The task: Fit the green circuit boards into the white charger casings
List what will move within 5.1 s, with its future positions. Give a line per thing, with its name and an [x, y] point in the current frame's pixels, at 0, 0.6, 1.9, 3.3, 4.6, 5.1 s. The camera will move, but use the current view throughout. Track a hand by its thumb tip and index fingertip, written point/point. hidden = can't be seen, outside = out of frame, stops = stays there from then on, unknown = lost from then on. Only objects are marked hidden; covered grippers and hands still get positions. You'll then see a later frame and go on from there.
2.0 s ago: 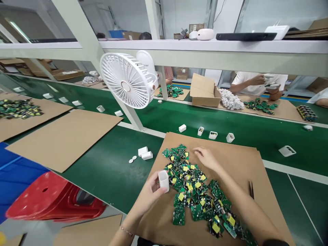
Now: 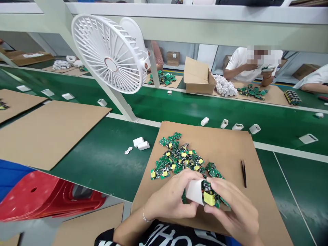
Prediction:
white charger casing: [195, 191] [201, 191] [196, 146] [260, 129] stops
white charger casing: [204, 122] [204, 122] [229, 126] [190, 175] [195, 200] [196, 199]
green circuit board: hidden hidden hidden [213, 166] [211, 197] [209, 199]
left hand: [194, 201]/[205, 182] [198, 205]/[207, 185] [180, 138]/[187, 140] [195, 184]/[198, 169] [190, 186]/[197, 190] [192, 186]/[198, 190]
right hand: [210, 203]/[210, 184] [211, 205]/[213, 186] [224, 122]/[227, 120] [215, 166]/[211, 164] [214, 206]/[213, 187] [209, 209]/[211, 189]

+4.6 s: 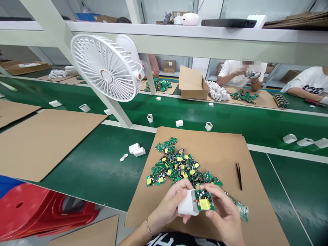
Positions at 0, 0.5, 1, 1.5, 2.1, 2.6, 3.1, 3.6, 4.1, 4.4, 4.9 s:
white charger casing: [188, 203] [189, 201] [191, 204] [195, 199] [191, 203] [201, 195] [180, 138] [179, 117] [187, 121] stops
white charger casing: [179, 123] [179, 123] [179, 123] [179, 123] [179, 123] [179, 123] [220, 130] [219, 152] [172, 144] [159, 163] [175, 185]
green circuit board: [204, 200] [203, 202] [202, 209] [202, 206] [191, 215] hidden hidden hidden hidden hidden hidden
green circuit board: hidden hidden hidden hidden hidden hidden hidden hidden hidden [184, 151] [197, 175]
left hand: [185, 190]/[191, 194] [186, 190]/[193, 194] [186, 195]/[194, 197] [188, 193]/[194, 196] [185, 200]/[189, 182] [194, 206]/[208, 203] [172, 139]/[178, 141] [185, 114]/[183, 112] [180, 148]/[179, 145] [168, 166]/[169, 159] [180, 196]/[191, 179]
right hand: [207, 209]/[206, 190] [202, 213]/[204, 192] [203, 218]/[204, 199] [202, 215]/[203, 196] [186, 227]/[184, 189] [199, 200]/[196, 186] [216, 126]/[219, 124] [218, 158]/[217, 151] [184, 149]/[181, 135] [180, 149]/[182, 151] [199, 182]/[198, 166]

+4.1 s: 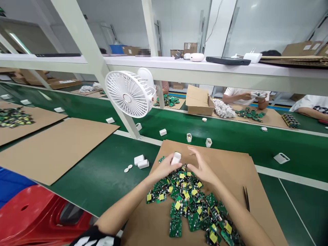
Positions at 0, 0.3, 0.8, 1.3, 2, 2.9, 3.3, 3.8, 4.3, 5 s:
white charger casing: [176, 159] [161, 179] [172, 205] [181, 206] [180, 211] [183, 194] [181, 162] [195, 136] [207, 145] [207, 145]
white charger casing: [163, 132] [163, 132] [163, 132] [163, 132] [163, 132] [163, 132] [204, 142] [217, 149] [198, 175] [192, 223]
green circuit board: hidden [187, 167] [198, 195] [201, 211] [199, 224] hidden hidden hidden hidden hidden
left hand: [183, 164]/[182, 161] [170, 182]/[171, 174] [179, 217]/[192, 199] [191, 218]/[198, 198] [192, 225]/[200, 208] [187, 202]/[190, 188] [173, 157]/[179, 156] [201, 131]/[200, 129] [203, 180]/[202, 178] [190, 215]/[197, 209]
right hand: [187, 165]/[185, 150] [183, 164]/[185, 167] [200, 203]/[200, 185] [198, 221]/[202, 199] [196, 235]/[201, 207] [203, 206]/[192, 187] [201, 143]/[204, 138] [214, 151]/[215, 144] [209, 183]/[211, 169] [211, 220]/[208, 217]

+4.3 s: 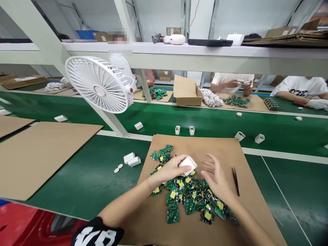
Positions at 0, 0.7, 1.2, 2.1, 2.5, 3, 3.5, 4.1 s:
white charger casing: [188, 165] [180, 217] [178, 223] [170, 222] [171, 223] [178, 212] [186, 221] [171, 154]
green circuit board: hidden [201, 197] [199, 205] [195, 216] [195, 224] [190, 214] hidden hidden
left hand: [194, 168]/[194, 167] [183, 203]/[190, 196] [184, 212]/[192, 201] [183, 223]/[184, 208] [183, 231]/[187, 212] [182, 216]/[187, 202] [194, 245]/[197, 215] [165, 149]/[171, 147]
right hand: [201, 171]/[202, 157] [204, 203]/[201, 201] [200, 209]/[193, 193] [194, 232]/[193, 201] outside/[195, 209] [188, 216]/[184, 190] [193, 214]/[193, 203] [192, 133]/[196, 128]

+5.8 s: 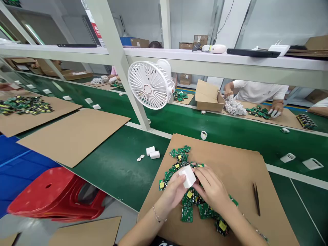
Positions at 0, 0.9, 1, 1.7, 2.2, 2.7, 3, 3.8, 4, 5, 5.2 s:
white charger casing: [187, 176] [198, 193] [198, 193] [204, 196] [208, 197] [199, 156] [203, 132] [214, 134] stops
white charger casing: [143, 118] [143, 118] [143, 118] [143, 118] [143, 118] [143, 118] [143, 118] [195, 132] [200, 151] [215, 181] [217, 183]
green circuit board: [198, 167] [213, 197] [213, 197] [213, 203] [206, 199] hidden hidden hidden hidden hidden hidden
green circuit board: hidden hidden hidden hidden hidden hidden hidden [203, 168] [208, 166] [242, 193] [233, 196]
left hand: [185, 174]/[192, 168] [203, 210]/[205, 177] [202, 209]/[203, 175] [209, 208]/[213, 191] [211, 207]/[215, 192] [190, 149]/[196, 153] [206, 135]/[205, 129] [191, 139]/[191, 135] [195, 158]/[197, 156] [206, 197]/[212, 176] [206, 197]/[212, 176]
right hand: [195, 180]/[191, 171] [213, 206]/[215, 186] [212, 206]/[214, 185] [221, 221]/[215, 188] [212, 193]/[203, 178] [245, 190]/[229, 178] [242, 189]/[231, 181] [205, 172]/[200, 166] [209, 167]/[207, 165] [249, 195]/[240, 183] [240, 202]/[235, 182]

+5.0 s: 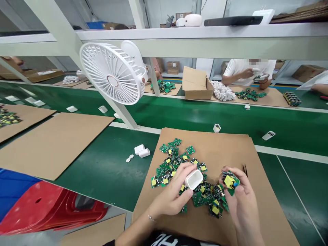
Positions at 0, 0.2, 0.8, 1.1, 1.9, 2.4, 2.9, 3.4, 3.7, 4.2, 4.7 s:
white charger casing: [194, 180] [198, 181] [200, 186] [200, 188] [201, 190] [197, 186] [200, 194] [202, 195] [202, 197] [202, 193] [191, 190]
green circuit board: [230, 181] [221, 186] [212, 193] [210, 195] [209, 199] [206, 191] [210, 201] [210, 202] [205, 201] [199, 195] hidden
left hand: [193, 192]/[199, 169] [193, 191]/[198, 169] [198, 196]/[203, 174] [197, 200]/[203, 178] [197, 202]/[202, 180] [194, 201]/[198, 177] [197, 211]/[200, 183] [200, 213]/[204, 185] [199, 216]/[202, 187] [195, 200]/[203, 187] [195, 187]/[203, 178]
right hand: [236, 183]/[228, 171] [227, 191]/[223, 171] [212, 201]/[217, 184] [212, 202]/[216, 186] [211, 206]/[214, 189] [207, 198]/[206, 182] [213, 208]/[210, 191] [211, 209]/[212, 192] [210, 218]/[206, 186] [201, 199]/[195, 184] [191, 192]/[190, 179]

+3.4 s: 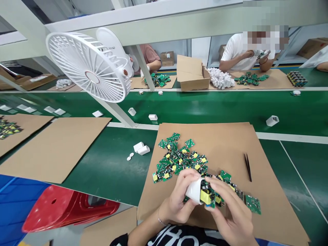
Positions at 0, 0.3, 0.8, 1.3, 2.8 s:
white charger casing: [194, 191] [193, 194] [195, 189] [187, 184] [180, 171]
green circuit board: [207, 195] [202, 195] [196, 189] hidden [186, 170]
left hand: [198, 207]/[200, 178] [197, 209]/[198, 181] [193, 194]/[199, 181] [192, 181]/[201, 170] [186, 176]/[185, 162]
right hand: [210, 201]/[208, 186] [207, 211]/[203, 180] [198, 192]/[193, 178] [189, 185]/[188, 173] [189, 173]/[179, 169]

